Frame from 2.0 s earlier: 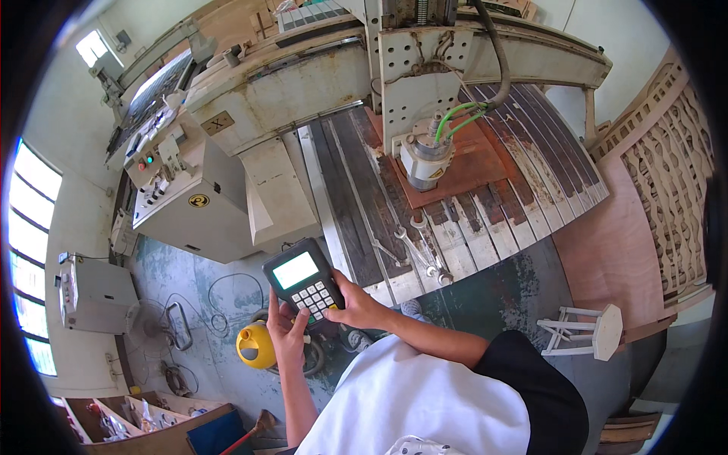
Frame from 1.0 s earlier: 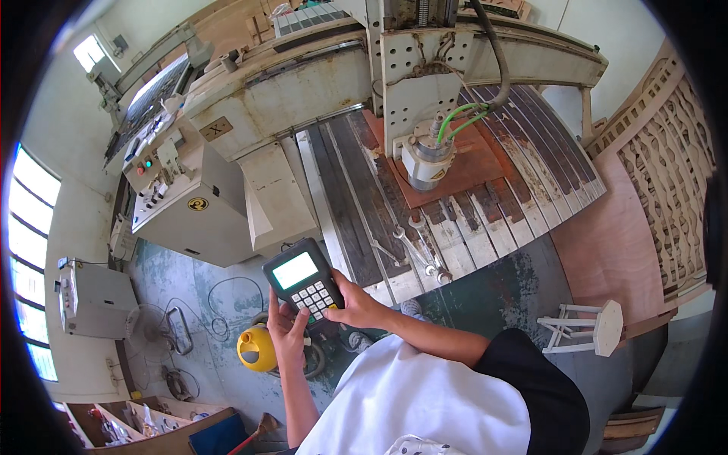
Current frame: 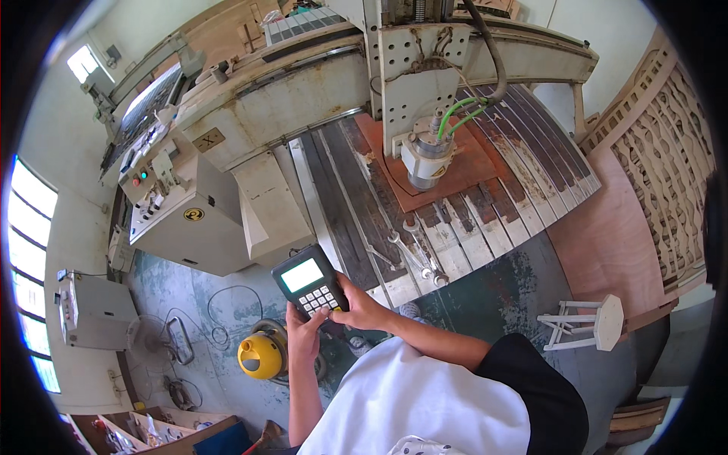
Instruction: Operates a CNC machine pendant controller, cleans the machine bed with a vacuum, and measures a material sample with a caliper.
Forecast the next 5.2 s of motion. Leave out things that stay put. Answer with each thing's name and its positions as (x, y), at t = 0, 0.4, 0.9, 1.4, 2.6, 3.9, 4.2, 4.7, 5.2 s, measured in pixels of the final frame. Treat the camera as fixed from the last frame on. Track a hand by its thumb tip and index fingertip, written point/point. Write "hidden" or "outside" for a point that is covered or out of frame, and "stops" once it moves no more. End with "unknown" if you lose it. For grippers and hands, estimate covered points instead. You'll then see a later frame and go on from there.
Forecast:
black CNC pendant controller with lit screen: (309, 287) (303, 287) (278, 311) (280, 327) (286, 315) (291, 321) (291, 317) (294, 328) (289, 308)
pointed wooden cutout piece: (397, 171) (397, 171) (397, 171) (397, 171) (400, 158) (390, 145) (371, 155) (373, 161) (365, 232)
left hand: (325, 309)/(309, 291) (319, 309)/(303, 292) (302, 328)/(282, 315) (303, 341)/(282, 332) (309, 332)/(289, 322) (314, 338)/(292, 327) (313, 333)/(291, 322) (318, 343)/(293, 334) (315, 325)/(289, 312)
right hand: (332, 313)/(326, 271) (326, 312)/(325, 274) (361, 245)/(368, 240) (388, 198)/(400, 189) (400, 178)/(425, 171) (394, 154)/(401, 148) (369, 181)/(375, 168) (368, 195)/(390, 169) (368, 274)/(390, 240)

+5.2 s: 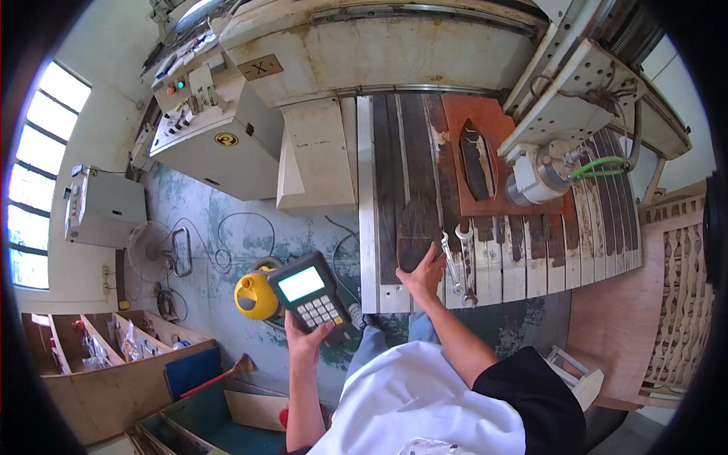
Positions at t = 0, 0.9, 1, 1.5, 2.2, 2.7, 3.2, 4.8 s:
black CNC pendant controller with lit screen: (309, 296) (318, 292) (321, 295) (328, 296) (336, 297) (340, 300) (340, 300) (361, 280)
pointed wooden cutout piece: (417, 231) (426, 276) stops
left hand: (333, 324)/(307, 297) (338, 315)/(319, 284) (340, 317)/(322, 286) (345, 315)/(326, 284) (350, 316)/(331, 285) (354, 318)/(335, 287) (355, 318)/(336, 288) (371, 300)/(356, 274)
right hand: (401, 268)/(437, 241) (469, 311)/(476, 309) (467, 313)/(473, 310) (469, 315)/(473, 313) (469, 313)/(470, 315) (466, 317)/(466, 317) stops

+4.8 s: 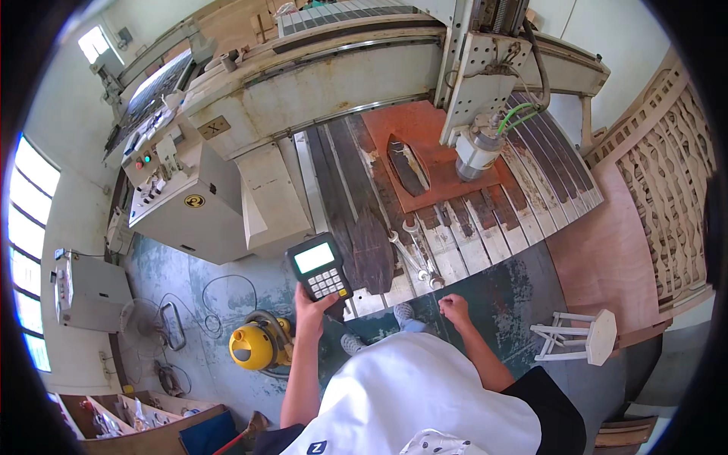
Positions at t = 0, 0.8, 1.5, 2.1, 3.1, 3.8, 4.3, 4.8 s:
black CNC pendant controller with lit screen: (320, 270) (372, 243) (370, 255) stops
left hand: (338, 294)/(321, 275) (373, 253)/(368, 250) (358, 265)/(352, 267) (316, 322)/(318, 326) (364, 433)/(362, 432) (252, 448)/(253, 447) (132, 450)/(130, 453) unknown
right hand: (439, 301)/(441, 301) (464, 326)/(464, 327) (456, 327)/(456, 327) (451, 345)/(451, 346) (363, 323)/(370, 318) (231, 408)/(233, 403) (149, 391)/(149, 389) unknown

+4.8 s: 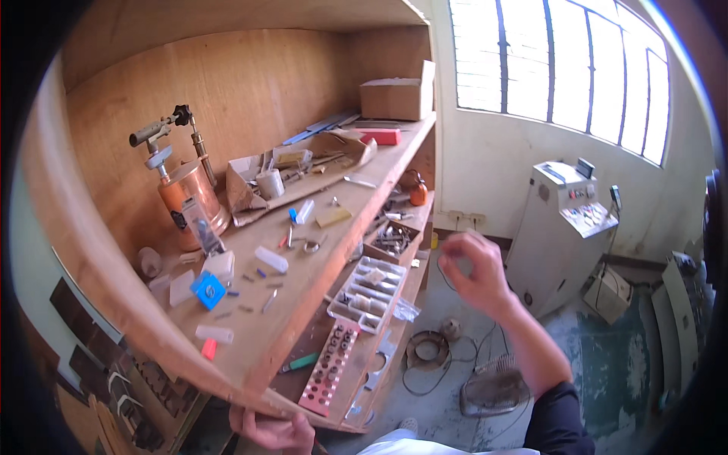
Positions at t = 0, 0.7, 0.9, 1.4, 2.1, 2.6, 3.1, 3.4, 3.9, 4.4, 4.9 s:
small brass block: hidden hidden hidden hidden (312, 87) (488, 288) (563, 418) outside hidden hidden hidden
left hand: (299, 421)/(243, 405) (284, 394)/(245, 421) (276, 408)/(242, 440) (275, 426)/outside (372, 342)/(363, 359) (486, 303)/(487, 284) (555, 422)/(558, 422) outside unknown
right hand: (446, 259)/(448, 252) (319, 131)/(309, 132) (309, 137)/(297, 141) (301, 139)/(291, 143) (311, 90)/(311, 91) (491, 294)/(494, 291) (570, 429)/(570, 430) outside unknown

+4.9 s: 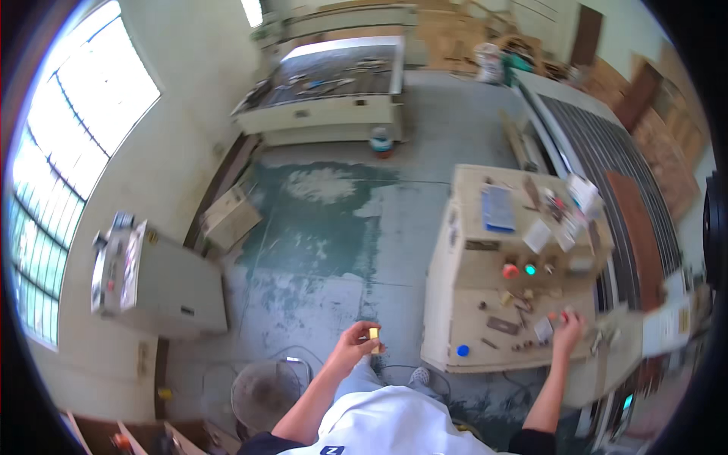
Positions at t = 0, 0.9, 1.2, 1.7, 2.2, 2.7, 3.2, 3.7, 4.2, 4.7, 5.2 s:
small brass block: (374, 338) hidden hidden (139, 230) (126, 239) (129, 242) (126, 235) (184, 190) hidden hidden hidden
small red USB flash drive: (564, 317) (223, 244) (186, 240) (141, 213) (119, 225) (120, 227) hidden hidden hidden hidden hidden
black power plug with cord: hidden hidden hidden hidden hidden hidden hidden hidden (229, 212) (229, 212) (236, 226)
left hand: (377, 340)/(378, 329) (206, 267)/(212, 272) (180, 238)/(186, 242) (139, 223)/(141, 223) (125, 234)/(126, 237) (128, 237)/(129, 240) (126, 231)/(128, 232) (187, 186)/(188, 188) (214, 166)/(214, 168) (225, 170)/(229, 171) (236, 212)/(235, 216)
right hand: (566, 317)/(569, 311) (218, 244)/(214, 241) (185, 236)/(179, 235) (136, 212)/(137, 214) (118, 223)/(118, 226) (119, 225)/(119, 228) (119, 223)/(116, 224) (230, 177)/(232, 177) (247, 159)/(250, 159) (239, 167)/(242, 168) (253, 206)/(252, 210)

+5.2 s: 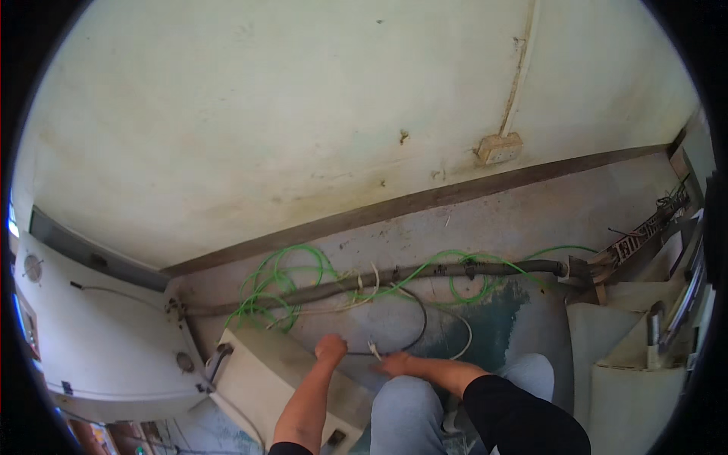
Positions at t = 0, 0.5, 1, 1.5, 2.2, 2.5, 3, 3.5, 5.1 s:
white power plug with cord: (374, 349) (405, 289) (525, 167) (523, 161) stops
black power plug with cord: (322, 350) (322, 349) (348, 273) (421, 241) (464, 224) (482, 202) (509, 159) (508, 159) hidden
left hand: (347, 347)/(339, 344) (345, 356)/(343, 352) (355, 296)/(354, 300) (407, 279)/(403, 276) (440, 264)/(434, 258) (466, 243)/(459, 240) (426, 258)/(419, 270) (411, 288)/(409, 289) unknown
right hand: (387, 372)/(381, 367) (415, 300)/(408, 290) (527, 171)/(530, 172) (523, 163)/(526, 169) (520, 159)/(526, 163) (479, 199)/(482, 207) (508, 160)/(506, 164) (508, 160)/(506, 165) unknown

